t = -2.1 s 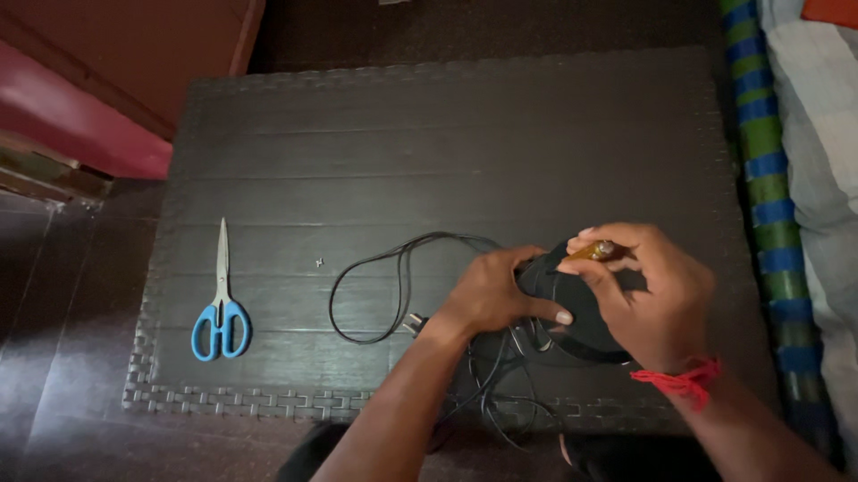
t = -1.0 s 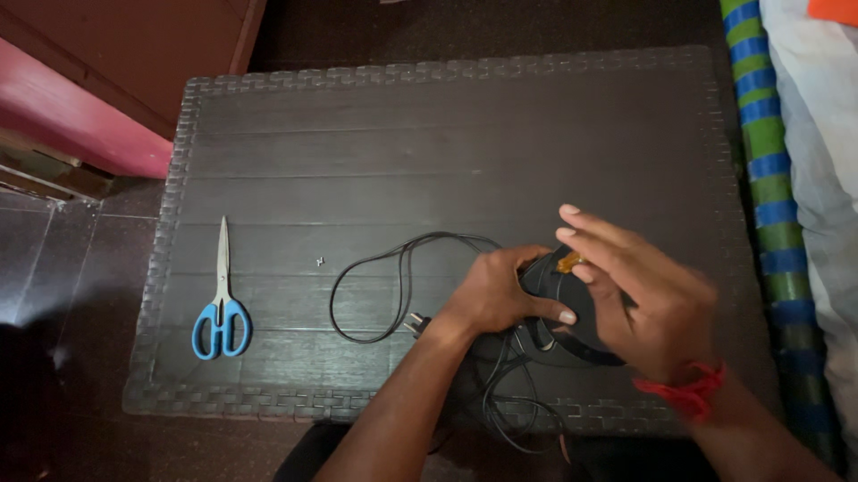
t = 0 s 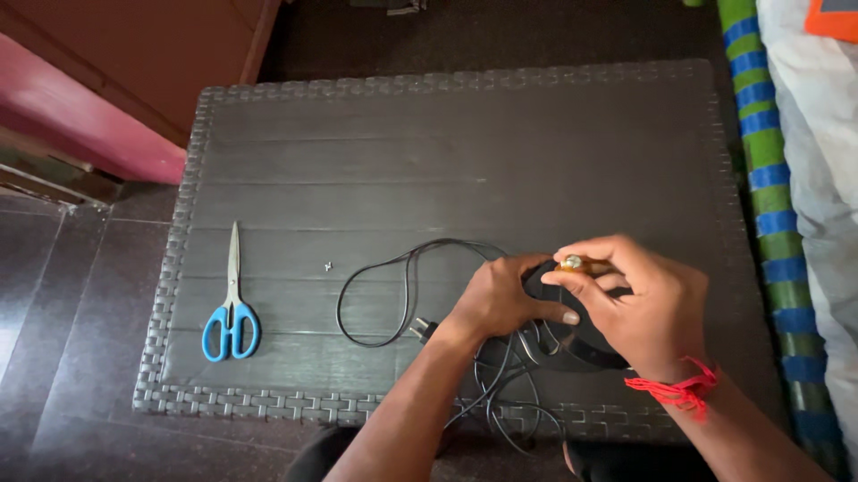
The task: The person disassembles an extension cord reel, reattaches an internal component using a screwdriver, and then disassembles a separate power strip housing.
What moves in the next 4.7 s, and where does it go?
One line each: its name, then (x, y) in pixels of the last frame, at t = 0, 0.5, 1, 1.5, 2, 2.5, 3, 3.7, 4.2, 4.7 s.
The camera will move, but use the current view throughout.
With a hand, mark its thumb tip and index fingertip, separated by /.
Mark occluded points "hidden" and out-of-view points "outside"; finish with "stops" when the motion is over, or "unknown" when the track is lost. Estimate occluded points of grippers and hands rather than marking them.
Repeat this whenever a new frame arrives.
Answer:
beige and black extension cord reel: (585, 313) (586, 312) (585, 312) (582, 315) (583, 314) (580, 310) (587, 291) (587, 291) (588, 293) (580, 295)
yellow-handled screwdriver: (574, 265) (575, 264) (589, 263) (574, 268) (577, 269) (596, 260) (616, 253) (614, 257) (603, 257) (599, 250)
left hand: (573, 322)/(559, 267) (576, 325)/(555, 270) (577, 326)/(555, 269) (578, 328)/(550, 267) (578, 324)/(554, 268) (565, 324)/(545, 265) (557, 306)/(557, 263) (559, 306)/(560, 265) stops
right hand: (559, 265)/(573, 247) (589, 256)/(568, 219) (561, 266)/(596, 262) (589, 261)/(567, 207) (565, 272)/(566, 246) (564, 267)/(582, 248) (611, 252)/(591, 220) (606, 251)/(583, 221) (611, 257)/(575, 220) (573, 252)/(584, 236)

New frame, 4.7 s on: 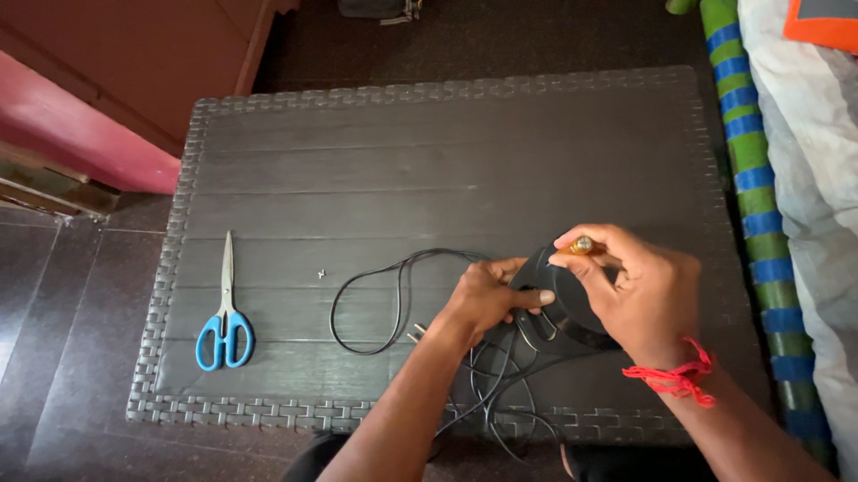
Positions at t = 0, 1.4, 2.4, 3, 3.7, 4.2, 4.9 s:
beige and black extension cord reel: (571, 295) (562, 298) (564, 258) (474, 354) outside (449, 475) outside
yellow-handled screwdriver: (578, 248) (567, 247) (681, 241) (642, 277) stops
left hand: (551, 300)/(540, 272) (552, 301)/(544, 281) (497, 243)/(505, 238) (391, 385)/(407, 392) outside outside/(364, 438) outside/(347, 459)
right hand: (561, 252)/(570, 236) (539, 254)/(560, 241) (668, 231)/(671, 220) (588, 357)/(564, 332) outside/(548, 468) outside/(515, 480) outside

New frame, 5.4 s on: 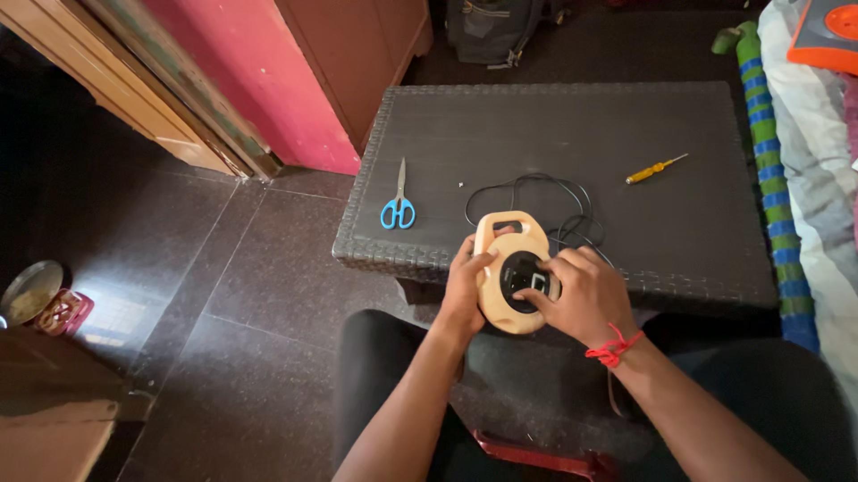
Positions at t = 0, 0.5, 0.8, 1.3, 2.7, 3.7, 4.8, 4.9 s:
beige and black extension cord reel: (515, 274) (508, 270) (516, 278) (528, 287) (533, 293) (532, 256) (467, 189) (464, 195)
black power cord with plug: (539, 198) (539, 198) (539, 198) (539, 198) (539, 198) (603, 243) (586, 94) (563, 67)
left hand: (494, 254)/(500, 234) (477, 247)/(483, 228) (478, 249)/(492, 237) (501, 255)/(508, 244) (533, 273)/(527, 256) (464, 220)/(513, 216) (405, 184)/(436, 163) (405, 186)/(434, 163)
right hand: (519, 296)/(545, 271) (581, 248)/(561, 272) (595, 256)/(594, 236) (536, 313)/(549, 266) (540, 287)/(549, 330) (627, 235)/(574, 253) outside outside

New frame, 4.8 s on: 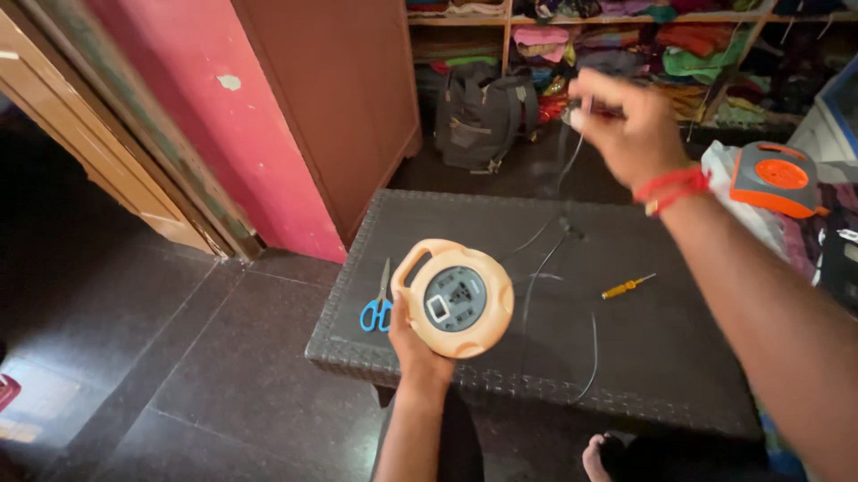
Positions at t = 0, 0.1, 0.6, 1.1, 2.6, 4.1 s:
beige and black extension cord reel: (454, 297) (452, 303) (483, 344) (520, 394) (530, 348) (558, 331)
black power cord with plug: (560, 221) (540, 199) (524, 280) stops
left hand: (396, 291)/(425, 271) (395, 293)/(423, 272) (439, 306)/(460, 306) (499, 347)/(499, 351) (497, 306)/(510, 304) (444, 311)/(413, 276)
right hand: (578, 121)/(575, 90) (569, 81)/(576, 31) (554, 375)/(553, 338) (524, 433)/(541, 385) (565, 351)/(544, 350) (591, 340)/(577, 336)

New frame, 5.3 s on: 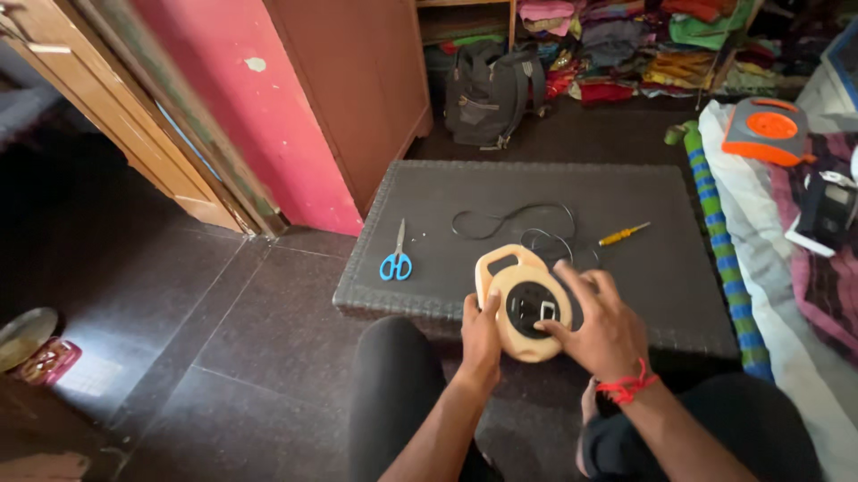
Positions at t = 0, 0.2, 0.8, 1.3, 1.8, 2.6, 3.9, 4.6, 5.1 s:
beige and black extension cord reel: (524, 304) (528, 311) (540, 313) (546, 310) (572, 302) (602, 377) (652, 292) (574, 335) (564, 324)
black power cord with plug: (530, 230) (530, 230) (530, 230) (530, 230) (530, 230) (535, 256) (490, 258) (518, 256) (518, 256)
left hand: (492, 292)/(495, 290) (503, 297)/(509, 291) (522, 302)/(524, 292) (529, 308)/(516, 286) (535, 308)/(542, 293) (534, 291)/(560, 296) (539, 306)/(528, 290) (544, 300)/(559, 307) (541, 304)/(541, 301)
right hand: (537, 326)/(565, 273) (527, 345)/(548, 309) (542, 326)/(571, 318) (575, 306)/(552, 324) (595, 296)/(584, 289) (611, 343)/(582, 317) (697, 274)/(684, 264) (591, 332)/(589, 293) (570, 331)/(592, 341)

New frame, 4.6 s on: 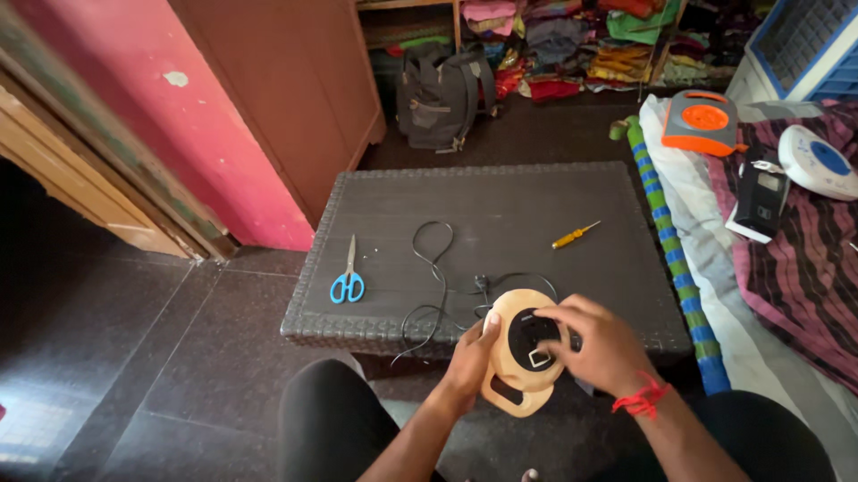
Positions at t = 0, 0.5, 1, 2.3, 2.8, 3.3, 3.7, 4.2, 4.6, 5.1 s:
beige and black extension cord reel: (526, 349) (517, 336) (511, 337) (525, 337) (522, 340) (514, 311) (508, 313) (515, 320) (521, 326) (542, 315)
left hand: (494, 314)/(511, 318) (491, 318)/(494, 313) (483, 315)/(487, 317) (525, 336)/(517, 325) (523, 340)/(505, 320) (521, 324)/(501, 297) (516, 327)/(493, 300) (519, 331)/(494, 301) (521, 328)/(499, 302) (540, 346)/(496, 279)
right hand: (540, 347)/(537, 305) (523, 344)/(546, 351) (527, 341)/(529, 322) (527, 326)/(544, 319) (535, 319)/(540, 351) (530, 341)/(540, 298) (517, 342)/(522, 315) (530, 324)/(535, 355) (540, 321)/(545, 330) (576, 291)/(554, 288)

